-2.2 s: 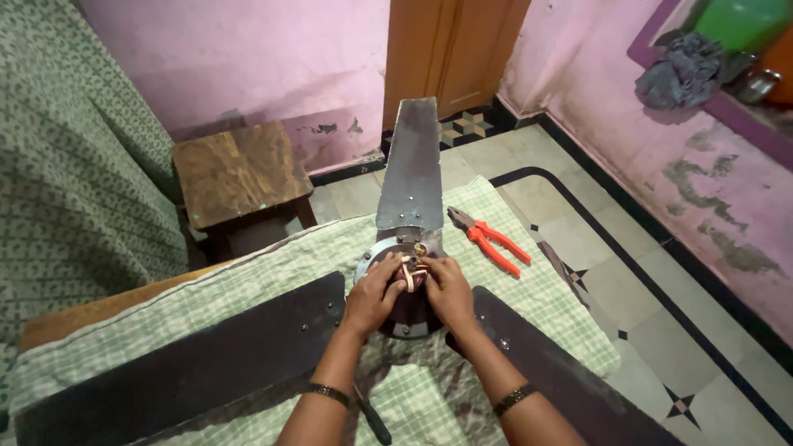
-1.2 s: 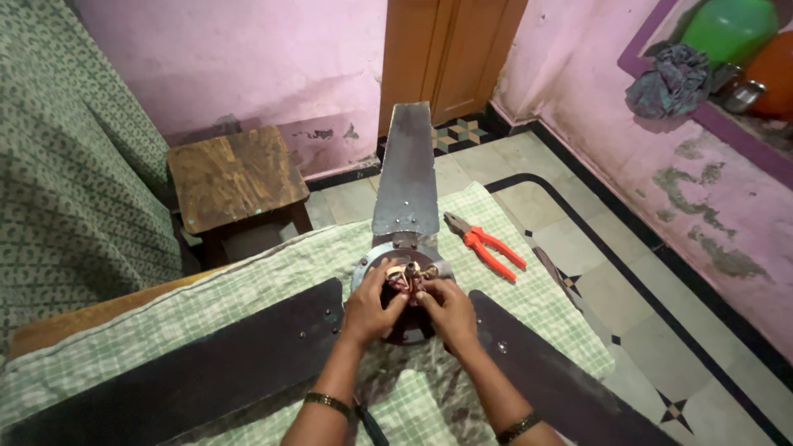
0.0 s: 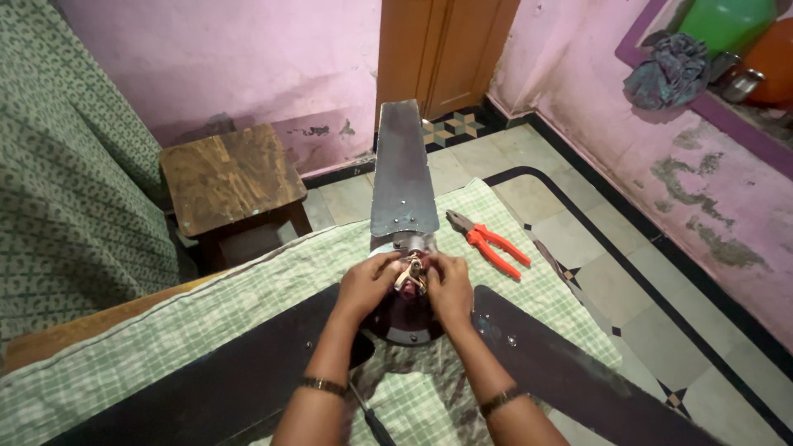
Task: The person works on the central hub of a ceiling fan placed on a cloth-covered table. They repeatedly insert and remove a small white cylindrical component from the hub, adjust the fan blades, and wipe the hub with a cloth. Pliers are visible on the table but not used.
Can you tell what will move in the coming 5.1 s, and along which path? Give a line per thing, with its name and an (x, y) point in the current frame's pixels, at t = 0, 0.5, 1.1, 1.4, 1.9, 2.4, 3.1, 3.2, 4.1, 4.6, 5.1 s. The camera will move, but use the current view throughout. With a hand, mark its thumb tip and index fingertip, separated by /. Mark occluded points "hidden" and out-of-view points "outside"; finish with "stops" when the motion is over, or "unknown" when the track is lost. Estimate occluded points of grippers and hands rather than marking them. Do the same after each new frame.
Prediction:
dark three-blade ceiling fan: (405, 294) (409, 294) (411, 297) (413, 299) (413, 307) (413, 307) (413, 298) (414, 297) (412, 297) (416, 299) (417, 300)
small white cylindrical capacitor: (415, 245) (415, 245) (415, 245) (415, 245) (427, 267) (436, 283) (399, 289) (390, 286) (384, 281) stops
red wiping cloth: (410, 285) (403, 272) (414, 260) (413, 302) (406, 299) (456, 278) (425, 292) (426, 292) (435, 284) (435, 305) (452, 290)
left hand: (395, 268)/(395, 254) (376, 258)/(378, 258) (394, 286)/(397, 269) (403, 324)/(409, 305) (382, 310)/(375, 286) (426, 281)/(418, 256) (394, 296)/(391, 274) (395, 292)/(385, 271) (392, 284)/(375, 271) stops
right hand: (429, 267)/(430, 257) (433, 278)/(441, 254) (433, 282)/(435, 269) (437, 284)/(432, 269) (456, 289)/(449, 274) (452, 277)/(450, 260) (436, 291)/(442, 263) (422, 306)/(428, 283) (445, 284)/(440, 268) (440, 307)/(433, 294) (443, 280)/(435, 280)

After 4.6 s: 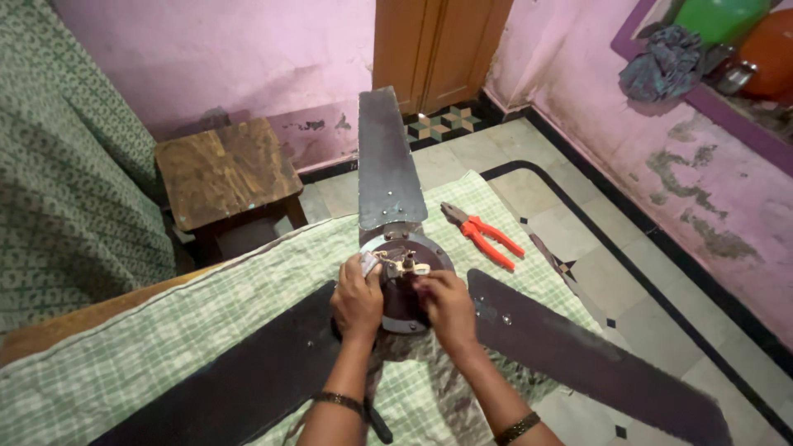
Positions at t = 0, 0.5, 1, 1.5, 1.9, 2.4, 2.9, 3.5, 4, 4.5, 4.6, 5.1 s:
small white cylindrical capacitor: (369, 263) (369, 265) (370, 264) (382, 274) (388, 284) hidden hidden (445, 271) stops
red wiping cloth: (423, 287) (440, 274) (416, 251) (394, 246) (391, 240) (387, 231) (388, 284) (398, 289) (405, 293) (416, 290) (416, 289) (402, 286)
left hand: (376, 264)/(359, 255) (378, 267)/(360, 257) (378, 267)/(360, 254) (395, 277)/(376, 263) (404, 288)/(369, 269) (431, 321)/(411, 289) (377, 260)/(376, 243) (425, 264)/(419, 258) (420, 266)/(414, 259) (430, 259)/(417, 255) (426, 258)/(416, 248) (397, 287)/(396, 273)
right hand: (427, 290)/(420, 277) (430, 265)/(422, 265) (420, 252)/(415, 244) (397, 250)/(393, 246) (389, 267)/(378, 266) (402, 220)/(391, 207) (393, 305)/(390, 294) (377, 306)/(384, 272) (409, 315)/(405, 287) (438, 318)/(437, 301) (437, 322)/(442, 300) (420, 315)/(408, 280)

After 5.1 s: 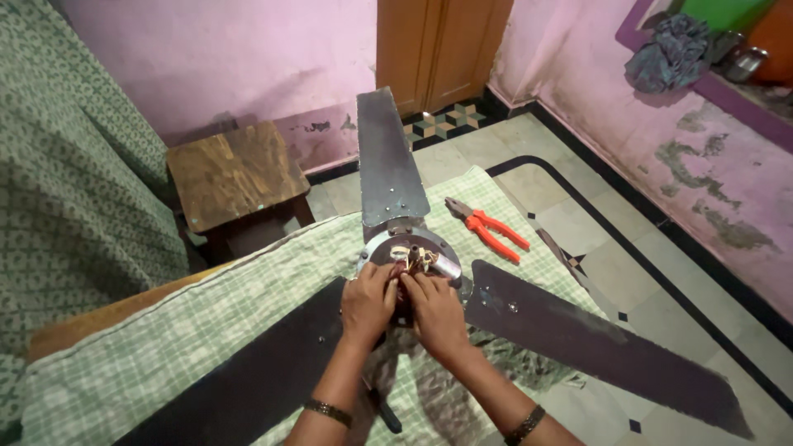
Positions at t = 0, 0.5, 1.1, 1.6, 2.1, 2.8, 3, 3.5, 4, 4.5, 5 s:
red wiping cloth: (401, 282) (406, 281) (412, 305) hidden hidden (435, 360) (447, 362) (425, 365) (418, 396) (373, 412) (362, 428)
orange-handled pliers: (480, 224) (480, 224) (480, 224) (480, 224) (480, 224) (483, 226) (484, 227) (503, 207) (449, 371) (430, 383) (433, 405)
left hand: (396, 283)/(395, 270) (393, 292)/(398, 272) (400, 312)/(402, 301) (367, 300)/(363, 279) (373, 299)/(366, 281) (394, 315)/(385, 301) (451, 365)/(430, 343) (444, 372)/(442, 371) (415, 411)/(417, 400) (360, 432)/(363, 420) outside/(352, 434)
right hand: (420, 310)/(407, 276) (419, 305)/(414, 278) (417, 308)/(422, 292) (380, 321)/(375, 305) (419, 368)/(414, 354) (499, 255)/(500, 245) (491, 256)/(496, 247) (516, 232)/(516, 231) (469, 393)/(468, 371) (430, 403)/(435, 382) (382, 422)/(389, 411)

